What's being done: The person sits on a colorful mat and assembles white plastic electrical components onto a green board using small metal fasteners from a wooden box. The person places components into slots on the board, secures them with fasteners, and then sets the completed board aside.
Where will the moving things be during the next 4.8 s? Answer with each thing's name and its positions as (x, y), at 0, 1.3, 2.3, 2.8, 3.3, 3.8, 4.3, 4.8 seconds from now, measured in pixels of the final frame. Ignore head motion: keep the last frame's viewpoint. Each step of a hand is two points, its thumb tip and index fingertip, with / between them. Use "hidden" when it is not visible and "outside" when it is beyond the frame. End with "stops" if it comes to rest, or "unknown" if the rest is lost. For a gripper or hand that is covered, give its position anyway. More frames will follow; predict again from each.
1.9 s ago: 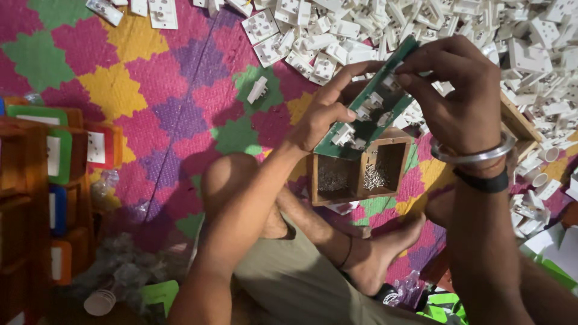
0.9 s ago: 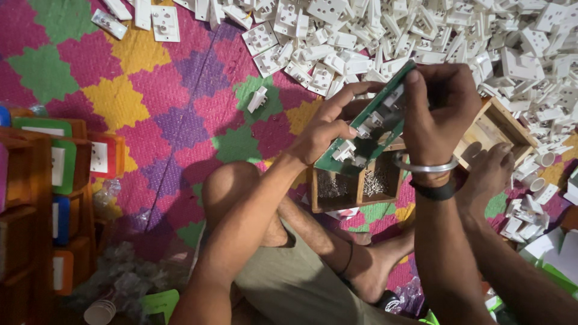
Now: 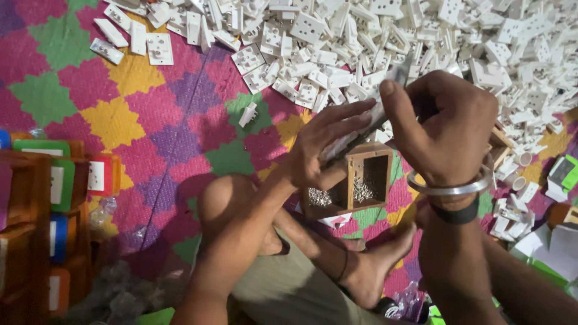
green switchboard panel with white sockets: (368, 117) (463, 143) (379, 76) (50, 16) outside outside outside (36, 17)
wooden switchboard base with orange sides: (500, 143) (467, 158) (385, 92) (64, 31) (61, 9) (61, 9) (61, 9) (66, 23)
left hand: (352, 160)/(369, 117) (462, 133)/(458, 98) (329, 110)/(323, 91) (28, 32)/(58, 58) (144, 37)/(90, 12) outside/(83, 7) outside (90, 21)/outside
right hand: (398, 90)/(414, 104) (490, 159)/(496, 165) (490, 150)/(487, 137) (456, 161)/(456, 140) (493, 189)/(501, 162) (486, 191)/(498, 169) (479, 181)/(494, 162) (473, 169)/(494, 152)

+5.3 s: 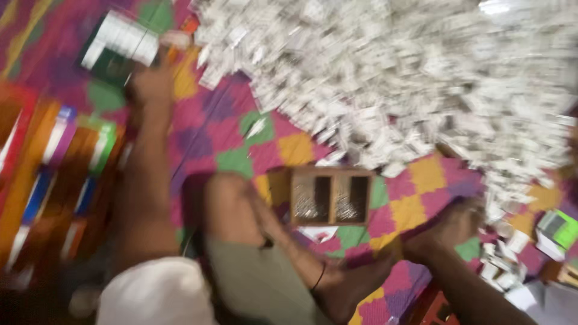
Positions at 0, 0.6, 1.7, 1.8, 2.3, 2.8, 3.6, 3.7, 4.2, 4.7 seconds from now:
green switchboard panel with white sockets: (119, 50) (116, 59) (129, 61) stops
wooden switchboard base with orange sides: (135, 56) (128, 66) (142, 69) stops
red panel with cutouts: hidden hidden (553, 282) (552, 235) (423, 190) (483, 180) (475, 204) (476, 202) (434, 192) (375, 165)
open pale wooden switchboard base: hidden hidden (541, 272) (536, 225) (386, 196) (228, 140) (238, 129) (252, 121) (266, 130) (259, 129)
left hand: (155, 61)/(157, 27) (185, 89)/(169, 49) (396, 216)/(399, 178) (421, 223)/(425, 184) (375, 197)/(377, 172) (228, 164)/(221, 151) (222, 126)/(226, 122) (228, 124)/(230, 124) (262, 150)/(254, 145) (346, 131)/(369, 137)
right hand: (434, 200)/(461, 194) (440, 257)/(459, 248) (484, 305)/(577, 294) (479, 279)/(574, 252) (411, 244)/(431, 181) (433, 190)/(428, 190) (490, 269)/(471, 186) (491, 268)/(469, 190) (423, 251)/(443, 171) (390, 202)/(383, 148)

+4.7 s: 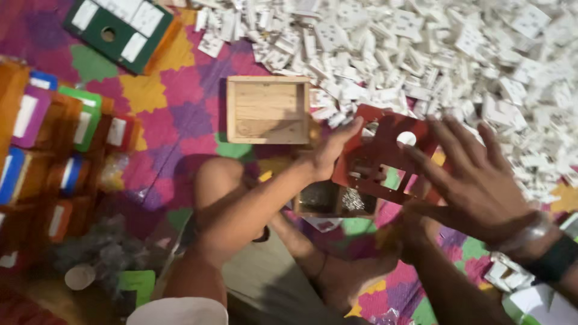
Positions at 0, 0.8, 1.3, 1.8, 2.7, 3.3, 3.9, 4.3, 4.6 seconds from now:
red panel with cutouts: (393, 158) (371, 136) (358, 93) (372, 100) (371, 100) (373, 104) (370, 106) stops
narrow white switch: hidden hidden (368, 78) (333, 92) (339, 97) (342, 100) (334, 97) (335, 94) (339, 97)
left hand: (363, 118)/(387, 125) (347, 99)/(364, 107) (318, 72)/(351, 82) (320, 83)/(346, 65) (322, 84)/(350, 80) (328, 91)/(353, 76) (328, 89)/(342, 86) (335, 91)/(351, 87) (338, 95)/(354, 93)
right hand: (407, 201)/(406, 141) (349, 22)/(348, 5) (360, 87)/(373, 84) (327, 105)/(341, 101) (337, 114)/(348, 113) (347, 106)/(352, 112) (369, 161)/(372, 162) (353, 197)/(356, 193) (356, 157)/(361, 149)

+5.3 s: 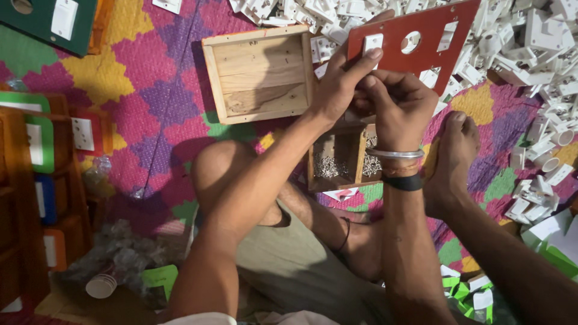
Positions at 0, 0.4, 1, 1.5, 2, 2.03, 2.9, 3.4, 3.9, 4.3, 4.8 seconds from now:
red panel with cutouts: (408, 56) (400, 59) (391, 60) (416, 73) (421, 68) (420, 69) (414, 44) (481, 42) (416, 35) (376, 31) (412, 14)
narrow white switch: (372, 51) (362, 55) (357, 54) (376, 62) (383, 66) (383, 66) (368, 50) (366, 44) (365, 39) (364, 34) (379, 46)
left hand: (376, 52)/(382, 29) (364, 56)/(374, 47) (355, 43)/(366, 36) (378, 58)/(390, 41) (390, 64)/(404, 43) (391, 65)/(406, 40) (353, 43)/(356, 5) (382, 86)/(403, 59) unknown
right hand: (372, 78)/(372, 76) (364, 74)/(378, 88) (367, 157)/(370, 151) (408, 87)/(412, 89) (401, 56)/(403, 51) (402, 56)/(403, 51) (430, 88)/(425, 85) (510, 41)/(504, 42) (325, 170)/(339, 171) (327, 165)/(331, 161) (396, 64)/(392, 64)

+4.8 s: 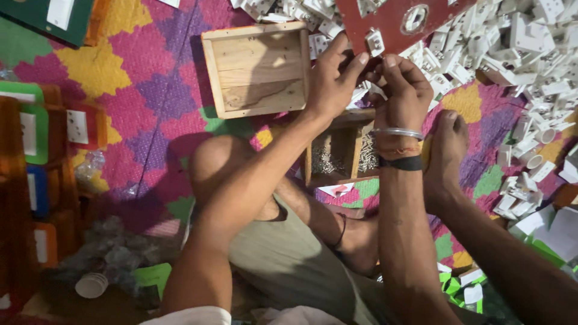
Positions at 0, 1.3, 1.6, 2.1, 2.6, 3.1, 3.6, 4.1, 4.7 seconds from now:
red panel with cutouts: (406, 11) outside outside outside outside (424, 1) (424, 1) outside outside
narrow white switch: (375, 42) (356, 33) (351, 24) (357, 31) (382, 50) (383, 52) (382, 53) hidden hidden
left hand: (367, 55)/(365, 38) (348, 48)/(343, 27) (346, 40)/(340, 20) (351, 45)/(352, 27) (371, 63)/(374, 41) (370, 65)/(372, 44) (370, 64)/(372, 46) (353, 73)/(365, 47) (357, 73)/(363, 60)
right hand: (392, 60)/(387, 59) (351, 78)/(379, 58) (334, 142)/(342, 148) (337, 141)/(338, 139) (390, 44)/(393, 39) (398, 44)/(396, 40) (394, 44)/(392, 41) (368, 49)/(377, 47) (389, 40)/(396, 42)

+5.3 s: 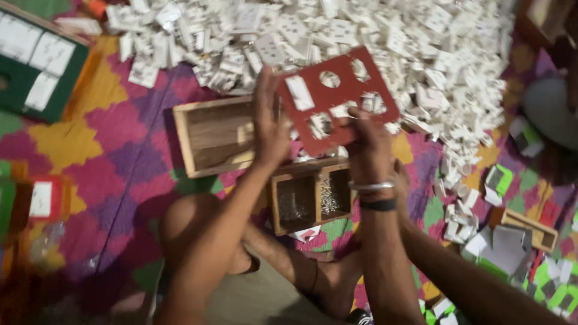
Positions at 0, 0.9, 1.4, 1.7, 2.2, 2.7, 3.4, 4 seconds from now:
red panel with cutouts: (338, 99) (283, 83) (295, 88) (319, 102) (325, 112) (306, 118) (306, 131) (403, 155)
narrow white switch: (299, 93) (246, 81) (264, 82) (287, 94) (295, 101) (278, 100) (277, 109) (373, 115)
narrow white switch: hidden hidden (385, 51) (376, 104) (364, 96) (356, 102) (341, 110) (444, 158)
left hand: (278, 105)/(278, 74) (241, 79)/(256, 71) (261, 79)/(272, 74) (280, 92)/(300, 89) (283, 99)/(306, 98) (273, 100)/(282, 94) (270, 106)/(288, 114) (279, 165)/(260, 124)
right hand: (358, 112)/(345, 108) (385, 40)/(386, 23) (384, 59)/(390, 53) (374, 120)/(377, 112) (370, 111)/(370, 110) (368, 111)/(379, 108) (376, 157)/(365, 163) (410, 183)/(391, 172)

